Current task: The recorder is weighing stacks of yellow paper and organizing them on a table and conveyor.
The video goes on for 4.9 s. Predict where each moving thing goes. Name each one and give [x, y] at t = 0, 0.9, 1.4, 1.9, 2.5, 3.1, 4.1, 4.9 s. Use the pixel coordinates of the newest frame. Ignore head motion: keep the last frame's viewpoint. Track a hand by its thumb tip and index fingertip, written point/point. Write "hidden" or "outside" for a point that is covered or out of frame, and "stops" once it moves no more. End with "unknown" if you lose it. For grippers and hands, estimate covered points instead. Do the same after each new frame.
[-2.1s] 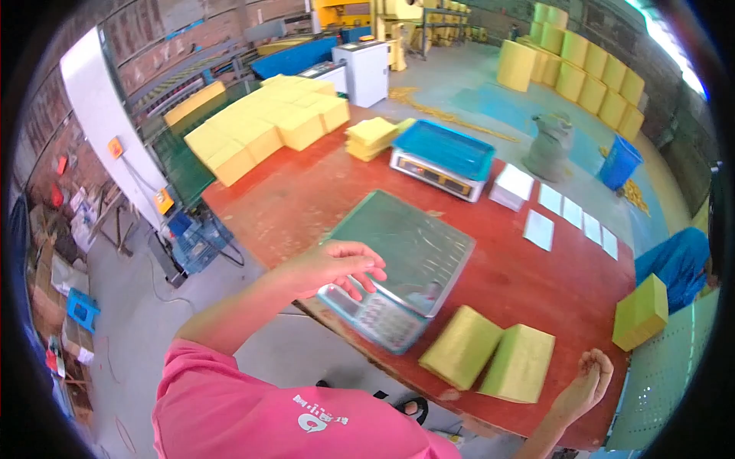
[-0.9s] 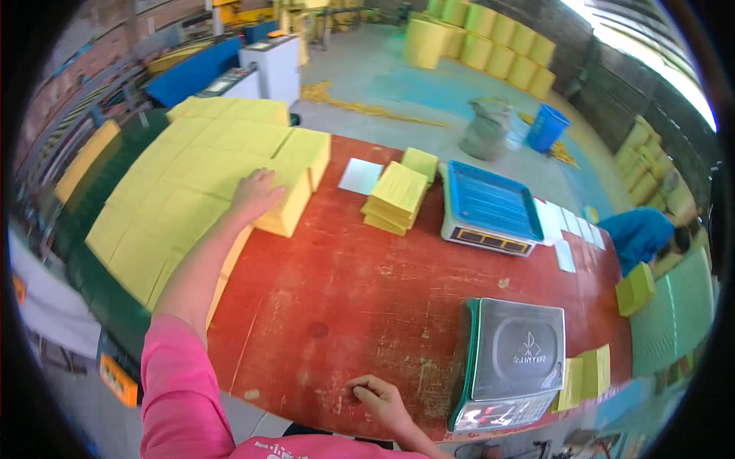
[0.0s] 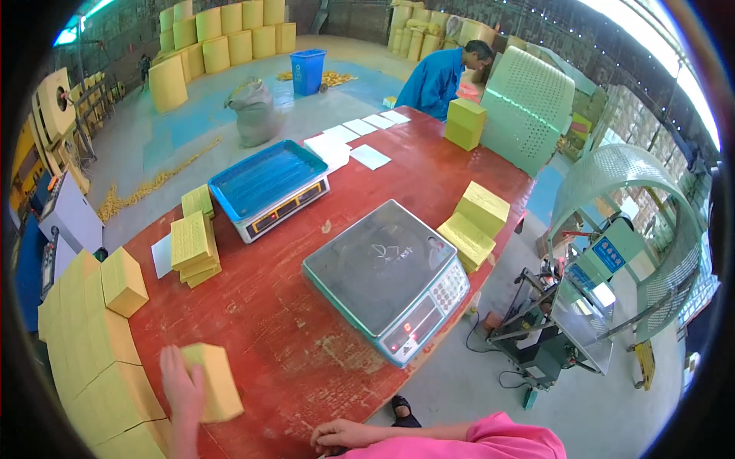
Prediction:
thick stack of yellow paper: [211, 382] [335, 446] [401, 261] [394, 261] [422, 286] stops
thick stack of yellow paper: [123, 282] [123, 282] [123, 282] [123, 282] [127, 282] [158, 320] [313, 438] [327, 454]
left hand: [192, 371]/[172, 350] outside/[300, 457] [381, 292]/[366, 280] [376, 318]/[396, 309] [115, 274]/[107, 271] [157, 298]/[145, 286] outside outside
right hand: [318, 442]/[312, 447] [370, 439]/[356, 443] [452, 245]/[439, 235] [414, 251]/[407, 238] [287, 402]/[274, 392] [289, 403]/[276, 394] [347, 430]/[323, 402] [369, 450]/[343, 422]

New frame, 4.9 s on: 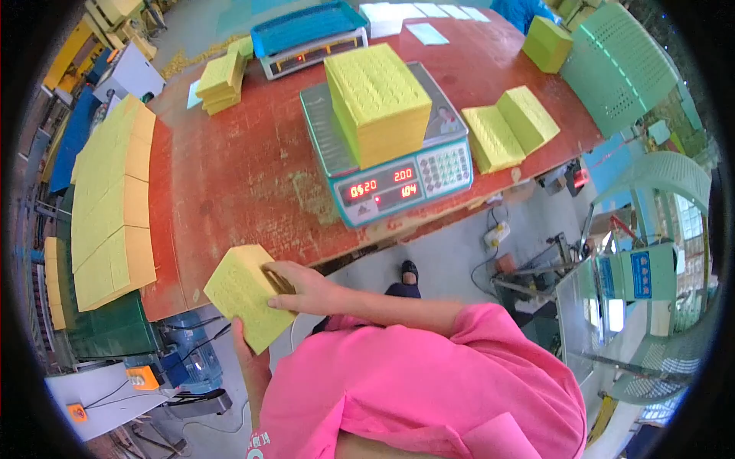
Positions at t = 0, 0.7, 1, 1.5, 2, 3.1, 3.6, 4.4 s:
thick stack of yellow paper: [250, 297] [358, 43] [361, 51] [360, 61] [361, 69] stops
left hand: [233, 324]/[245, 304] [327, 21]/[325, 36] [343, 22]/[332, 41] [340, 33]/[336, 53] [283, 61]/[301, 65] [260, 232]/[266, 224] [282, 196]/[280, 185] [380, 90]/[373, 38]
right hand: [274, 303]/[269, 264] [407, 45]/[385, 47] [407, 56]/[387, 57] [409, 65]/[390, 65] [421, 57]/[403, 54] [486, 132]/[462, 137] [480, 142]/[461, 146] [467, 188]/[452, 191]

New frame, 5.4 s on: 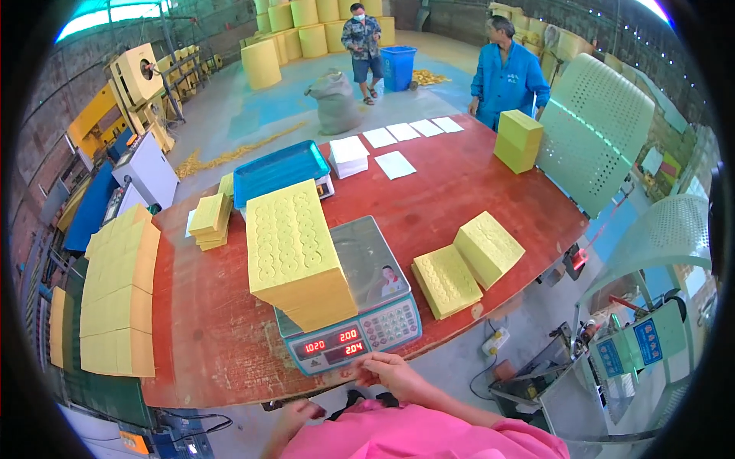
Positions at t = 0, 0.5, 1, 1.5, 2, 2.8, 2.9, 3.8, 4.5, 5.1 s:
small bundle of yellow paper: hidden hidden hidden hidden hidden hidden hidden [288, 221] [350, 248] [501, 225]
left hand: [317, 411]/[321, 412] [326, 393]/[328, 393] [339, 329]/[338, 330] [326, 432]/[329, 437] [265, 362]/[262, 352] [283, 285]/[280, 249] [283, 284]/[281, 248] [263, 259]/[273, 238] [347, 309]/[345, 278] [469, 272]/[472, 274]
right hand: [366, 360]/[355, 364] [343, 371]/[335, 378] [415, 357]/[404, 359] [415, 361]/[405, 363] [391, 381]/[384, 378] [374, 381]/[368, 379] [373, 381]/[367, 378] [370, 379]/[365, 377] [383, 250]/[364, 245] [524, 224]/[509, 218]

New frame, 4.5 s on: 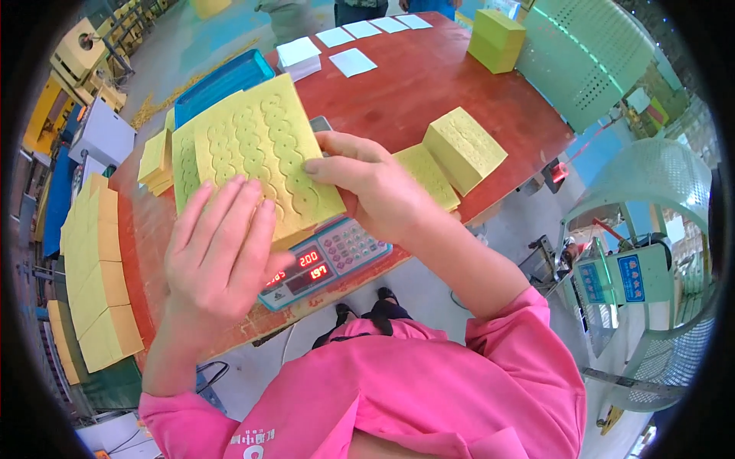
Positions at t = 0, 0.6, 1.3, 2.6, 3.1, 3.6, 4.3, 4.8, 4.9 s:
small bundle of yellow paper: [264, 161] [479, 123] [476, 135] [470, 138] [470, 138] [470, 138] [470, 138] hidden hidden
thin sheaf of yellow paper: hidden hidden hidden hidden hidden hidden [356, 190] [482, 133] [479, 134]
left hand: [278, 245]/[263, 204] [442, 176]/[446, 179] [472, 161]/[458, 165] [357, 304]/[362, 308] [243, 269]/[232, 257] [220, 215]/[210, 195] [392, 268]/[394, 246] [374, 268]/[366, 238] [373, 271]/[365, 243]
right hand: [318, 156]/[297, 151] [505, 124]/[488, 116] [497, 134]/[480, 130] [500, 135]/[494, 137] [506, 122]/[503, 110] [446, 167]/[438, 159] [404, 162]/[376, 153] [502, 123]/[485, 112] [498, 123]/[480, 112]

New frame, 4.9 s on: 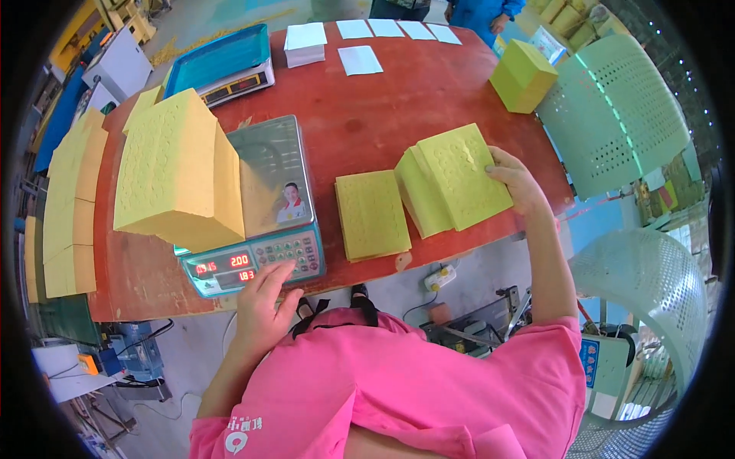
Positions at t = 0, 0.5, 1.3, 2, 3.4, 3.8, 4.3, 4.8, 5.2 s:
few sheets of yellow paper: hidden hidden hidden hidden [270, 203] [492, 153] [453, 177] [451, 178] [458, 178]
left hand: [295, 294]/[291, 265] [293, 302]/[287, 275] [178, 308]/[179, 300] [149, 210]/[142, 195] [279, 308]/[277, 303] [331, 281]/[331, 258] [335, 281]/[334, 266] [261, 364]/[266, 369] [248, 424]/[253, 427]
right hand: [488, 171]/[473, 152] [475, 174]/[465, 155] [434, 158]/[428, 137] [350, 231]/[342, 215] [316, 237]/[304, 193] [516, 173]/[510, 148] [481, 185]/[470, 161] [483, 180]/[479, 157] [458, 163]/[455, 136]

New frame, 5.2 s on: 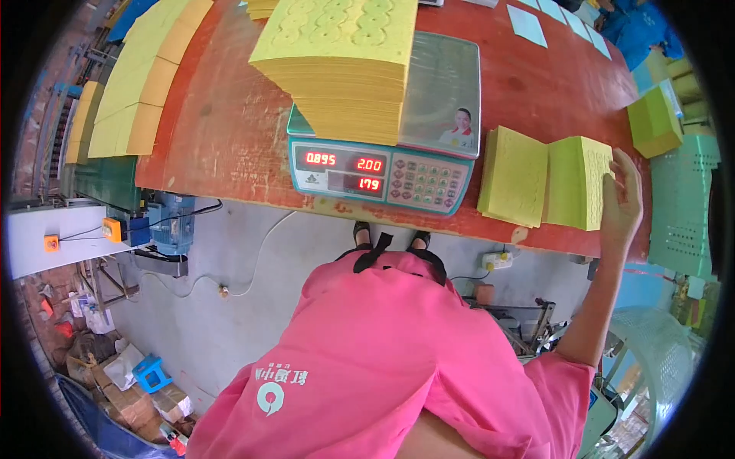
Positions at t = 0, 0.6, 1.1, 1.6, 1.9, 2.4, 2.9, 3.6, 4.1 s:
few sheets of yellow paper: [596, 184] [596, 184] [596, 184] [596, 184] [596, 184] [599, 186] [608, 201] [543, 213] outside
left hand: [271, 336]/[275, 341] [259, 308]/[261, 314] [313, 237]/[312, 243] [584, 233]/[596, 221] [582, 218]/[587, 212] [583, 225]/[589, 219] [589, 229]/[594, 230] [510, 209]/[508, 209] outside
right hand: [612, 177]/[619, 153] [528, 164]/[527, 139] [537, 246]/[544, 233] [510, 272]/[510, 262] [520, 270]/[520, 260] [537, 263]/[535, 254] [548, 261]/[543, 251] [545, 257]/[545, 238] [559, 49]/outside

